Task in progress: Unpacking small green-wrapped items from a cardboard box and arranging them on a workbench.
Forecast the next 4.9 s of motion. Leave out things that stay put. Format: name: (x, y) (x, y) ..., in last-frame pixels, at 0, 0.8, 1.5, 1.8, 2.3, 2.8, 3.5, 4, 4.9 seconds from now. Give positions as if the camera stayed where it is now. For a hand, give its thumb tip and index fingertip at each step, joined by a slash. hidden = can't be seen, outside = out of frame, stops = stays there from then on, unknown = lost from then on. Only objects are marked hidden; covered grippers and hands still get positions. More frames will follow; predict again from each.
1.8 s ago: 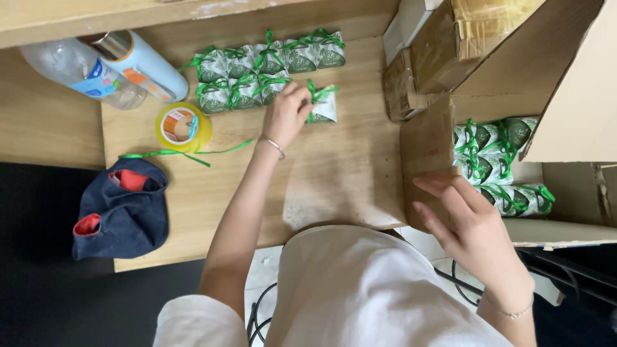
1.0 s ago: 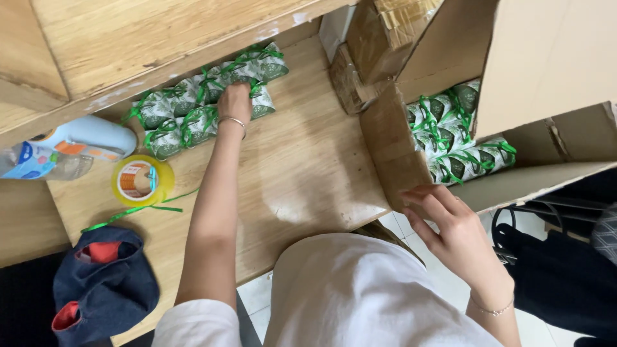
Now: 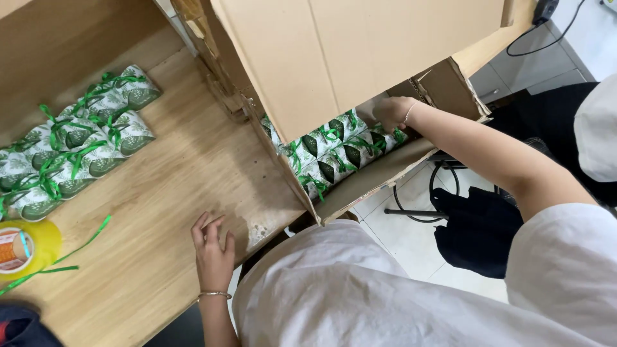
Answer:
green-and-white gift packet with ribbon: (391, 134) (369, 146) (209, 213) (163, 127) (188, 112) (174, 104) (152, 123) stops
green-and-white gift packet with ribbon: hidden hidden hidden hidden hidden hidden hidden (358, 107) (249, 229)
left hand: (230, 233)/(223, 219) (322, 214)/(309, 181) (229, 230)/(206, 194) (171, 146)/(150, 119) (191, 127)/(178, 96) (195, 137)/(164, 92) (287, 205)/(287, 195) (321, 193)/(321, 186) (218, 247)/(220, 234)
right hand: (392, 132)/(396, 126) (406, 156)/(397, 138) (248, 231)/(231, 220) (280, 205)/(268, 193) (314, 208)/(307, 196) (346, 196)/(342, 187) (350, 67)/(349, 41) (351, 90)/(347, 65) (246, 244)/(240, 231)

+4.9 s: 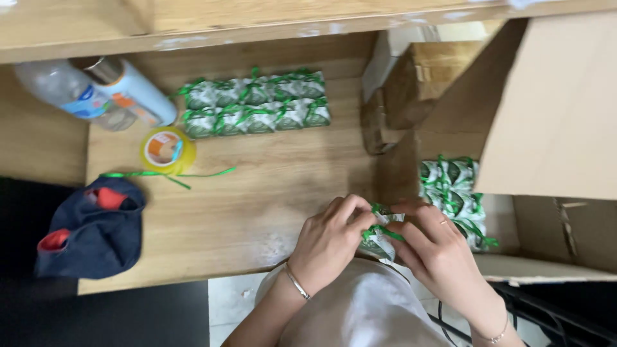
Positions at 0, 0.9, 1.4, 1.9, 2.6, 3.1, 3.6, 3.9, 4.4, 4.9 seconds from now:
green-and-white gift packet with ribbon: (380, 234) (230, 152) (232, 149) (231, 161) (236, 159) (228, 151) (224, 140) (209, 133) stops
yellow tape roll: (167, 151) (167, 151) (167, 151) (181, 144) (165, 133) stops
left hand: (359, 232)/(370, 223) (215, 157)/(219, 148) (218, 152)/(220, 141) (206, 164)/(198, 145) (223, 160)/(230, 152) (215, 150)/(221, 140) (220, 148)/(218, 122) (280, 176)/(277, 153) (409, 215)/(417, 208) (410, 222)/(419, 219)
right hand: (389, 245)/(393, 231) (328, 242)/(329, 231) (327, 248)/(328, 235) (336, 246)/(336, 233) (332, 246)/(331, 232) (332, 244)/(332, 230) (337, 234)/(338, 222) (410, 220)/(413, 212) (521, 164)/(530, 141) (518, 159)/(530, 135)

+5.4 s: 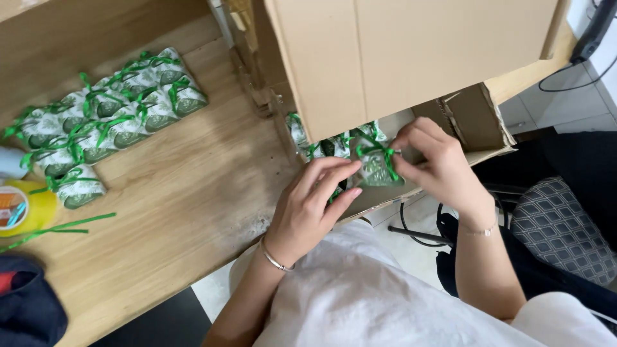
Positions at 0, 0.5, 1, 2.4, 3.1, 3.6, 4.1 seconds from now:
green-and-white gift packet with ribbon: (377, 162) (230, 224) (111, 179) (116, 170) stops
green-and-white gift packet with ribbon: hidden hidden hidden hidden hidden (352, 177) (243, 207)
left hand: (357, 189)/(355, 163) (217, 225)/(220, 214) (100, 185)/(103, 177) (204, 218)/(204, 207) (271, 203)/(277, 194) (338, 202)/(333, 170) (213, 210)/(210, 206)
right hand: (395, 163)/(396, 150) (261, 233)/(254, 224) (255, 231)/(253, 224) (388, 88)/(383, 68) (399, 86)/(397, 69) (364, 178)/(365, 169) (244, 220)/(235, 209)

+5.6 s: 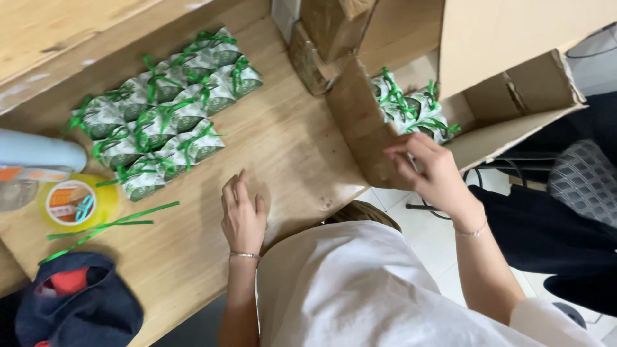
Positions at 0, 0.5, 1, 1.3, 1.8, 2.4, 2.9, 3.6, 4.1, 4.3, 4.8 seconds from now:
green-and-white gift packet with ribbon: hidden hidden (409, 111) (414, 115) (374, 177) (280, 155) (232, 120) (224, 117) (218, 125) stops
green-and-white gift packet with ribbon: hidden (425, 133) (425, 133) (425, 133) (425, 133) (425, 133) (425, 133) (425, 133) (425, 133) (428, 136) (425, 112)
left hand: (260, 196)/(243, 170) (291, 188)/(295, 180) (332, 189)/(337, 185) (368, 185)/(375, 178) (396, 206)/(386, 177) (261, 169)/(256, 166) (213, 124)/(216, 118) (230, 145)/(221, 121) (265, 194)/(257, 187) (281, 196)/(273, 190) (315, 189)/(306, 183)
right hand: (396, 161)/(391, 152) (428, 96)/(427, 56) (402, 87)/(396, 60) (443, 106)/(447, 90) (400, 188)/(400, 177) (320, 196)/(315, 170) (333, 200)/(335, 175) (413, 145)/(415, 129) (433, 115)/(443, 108) (429, 129)/(448, 126) (431, 102)/(420, 81)

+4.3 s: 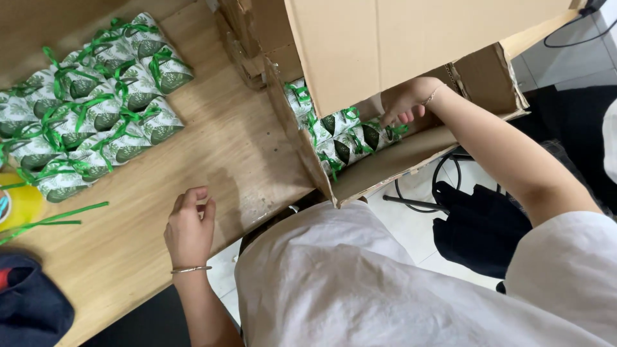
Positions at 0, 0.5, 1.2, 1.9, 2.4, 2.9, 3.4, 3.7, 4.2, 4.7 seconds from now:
green-and-white gift packet with ribbon: (382, 133) (377, 107) (332, 139) (202, 145) (190, 100) (202, 94) (187, 108) stops
left hand: (211, 200)/(204, 193) (238, 194)/(230, 187) (258, 205)/(247, 174) (188, 154)/(183, 153) (184, 98)/(178, 97) (189, 103)/(184, 88) (237, 194)/(234, 182) (236, 194)/(232, 185) (247, 191)/(242, 183) (262, 206)/(257, 176)
right hand: (380, 126)/(401, 122) (383, 97)/(370, 74) (360, 135)/(361, 135) (241, 191)/(228, 185) (277, 179)/(271, 180) (318, 175)/(306, 166) (344, 103)/(338, 69) (336, 79)/(330, 49) (336, 70)/(331, 42) (370, 169)/(386, 162)

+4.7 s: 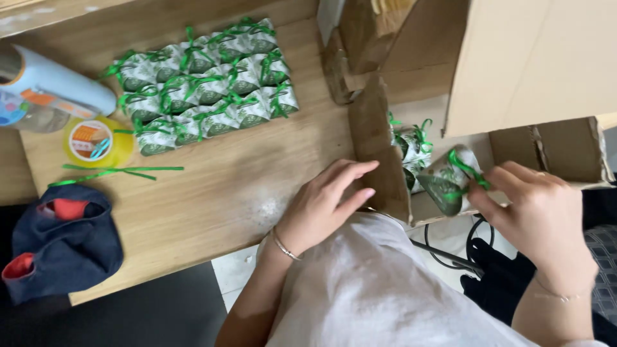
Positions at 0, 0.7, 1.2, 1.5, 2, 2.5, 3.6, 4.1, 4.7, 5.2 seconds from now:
green-and-white gift packet with ribbon: (451, 180) (238, 180) (186, 158) (187, 159) (173, 158) (169, 154) stops
green-and-white gift packet with ribbon: hidden hidden hidden hidden hidden hidden (440, 141) (322, 190) (207, 150) (202, 145)
left hand: (370, 192)/(373, 164) (203, 195)/(203, 188) (160, 169)/(160, 161) (160, 165)/(159, 158) (197, 177)/(174, 152) (293, 153)/(294, 145) (389, 165)/(389, 147) (319, 189)/(310, 181) (196, 159)/(197, 155) (189, 151)/(193, 148)
right hand: (472, 189)/(491, 187) (242, 223)/(232, 202) (263, 216)/(257, 201) (261, 214)/(255, 199) (339, 179)/(341, 176) (444, 112)/(443, 100) (456, 143)/(467, 128) (337, 189)/(328, 178) (296, 185)/(294, 172) (293, 196)/(289, 185)

